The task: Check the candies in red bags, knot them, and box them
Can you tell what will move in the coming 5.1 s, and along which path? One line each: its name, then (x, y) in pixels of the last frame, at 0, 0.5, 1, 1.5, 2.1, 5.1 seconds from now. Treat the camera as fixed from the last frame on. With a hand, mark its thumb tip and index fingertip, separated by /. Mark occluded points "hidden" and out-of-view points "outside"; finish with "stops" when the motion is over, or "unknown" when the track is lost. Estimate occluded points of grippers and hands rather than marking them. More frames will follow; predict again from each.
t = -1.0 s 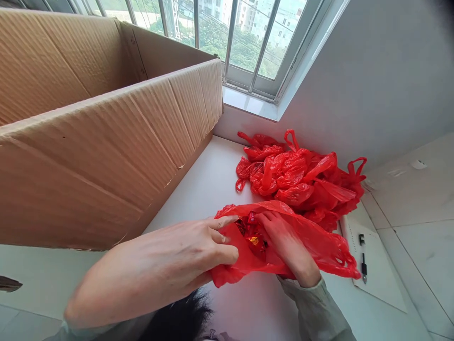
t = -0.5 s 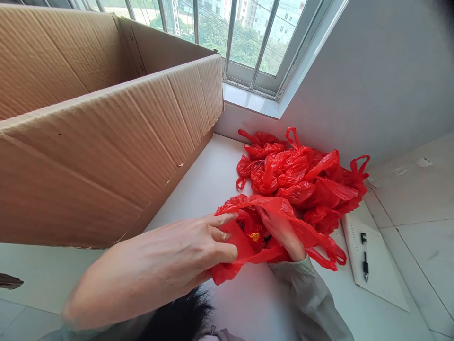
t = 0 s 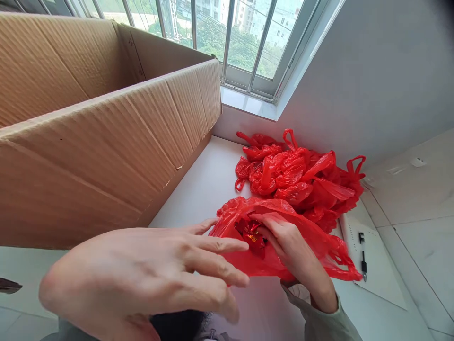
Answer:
red plastic bag: (273, 242) (275, 236) (271, 237) (269, 241) (255, 241) (259, 244)
red and gold wrapped candy: (252, 236) (272, 239) (270, 235) (265, 234) (242, 224) (255, 243)
left hand: outside (266, 236)/(267, 246) (262, 230)/(265, 240) (262, 216)/(264, 229) (223, 227)/(244, 223) (225, 233)/(229, 244)
right hand: (262, 226)/(248, 218) (283, 244)/(271, 235) (286, 241)/(277, 240) (277, 235)/(273, 232) (247, 218)/(242, 216) (257, 231)/(248, 217)

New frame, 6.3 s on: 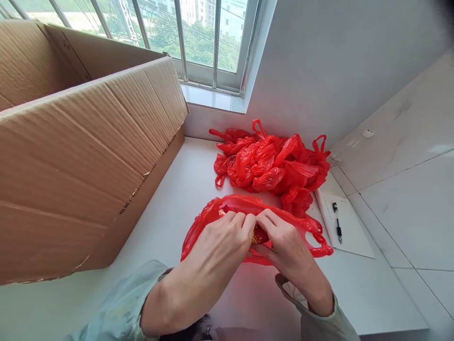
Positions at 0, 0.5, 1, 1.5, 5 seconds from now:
red plastic bag: (241, 227) (241, 227) (241, 227) (241, 227) (245, 201)
red and gold wrapped candy: (258, 235) (258, 231) (256, 225) (256, 229) hidden
left hand: (230, 247)/(243, 249) (244, 233)/(240, 244) (247, 233)/(246, 236) (248, 242)/(245, 237) unknown
right hand: (258, 238)/(252, 234) (253, 240)/(252, 231) (252, 233)/(253, 225) (256, 241)/(259, 226) (242, 183)/(237, 186)

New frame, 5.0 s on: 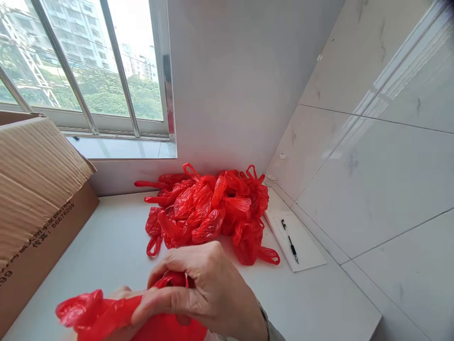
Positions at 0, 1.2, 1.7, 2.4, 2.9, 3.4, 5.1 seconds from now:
red plastic bag: (152, 320) (147, 338) (168, 334) (148, 331) outside (151, 340) hidden
right hand: (129, 307)/(138, 299) (157, 279)/(125, 277) (203, 258)/(198, 270) (213, 256)/(210, 256) (179, 331)/(171, 304) (187, 284)/(180, 300) unknown

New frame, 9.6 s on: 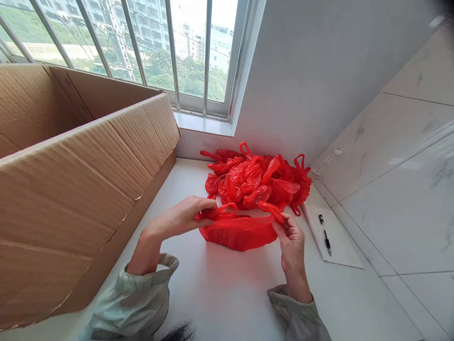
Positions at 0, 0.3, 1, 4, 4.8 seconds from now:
red plastic bag: (239, 231) (241, 232) (239, 219) (262, 230) (250, 238)
left hand: (213, 219)/(203, 221) (216, 228)/(209, 234) (202, 218)/(206, 220) (215, 253)/(239, 216) (210, 269)/(228, 222)
right hand: (272, 220)/(273, 218) (273, 222)/(277, 215) (284, 196)/(292, 188) unknown

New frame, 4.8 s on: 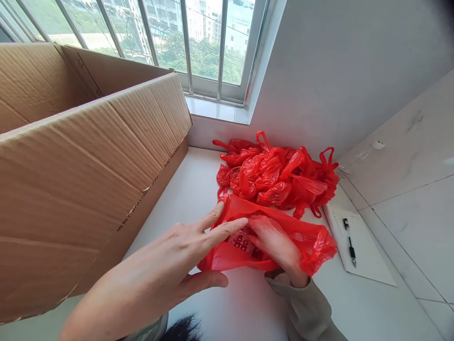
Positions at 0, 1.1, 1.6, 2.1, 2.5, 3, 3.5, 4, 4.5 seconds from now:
red plastic bag: (262, 239) (257, 240) (263, 241) (266, 243) (265, 235) (251, 231) (248, 231) (252, 225) (252, 225)
small dark wrapped candy: hidden hidden (243, 229) (254, 227) (253, 215) (252, 213) (253, 214) (255, 215) (253, 210)
left hand: (217, 275)/(240, 225) (219, 288)/(240, 236) (219, 295)/(237, 237) (222, 298)/(242, 239) (224, 259)/(236, 211) (188, 206)/(192, 183) (265, 229)/(272, 223) (261, 216)/(259, 219) (253, 212)/(261, 212)

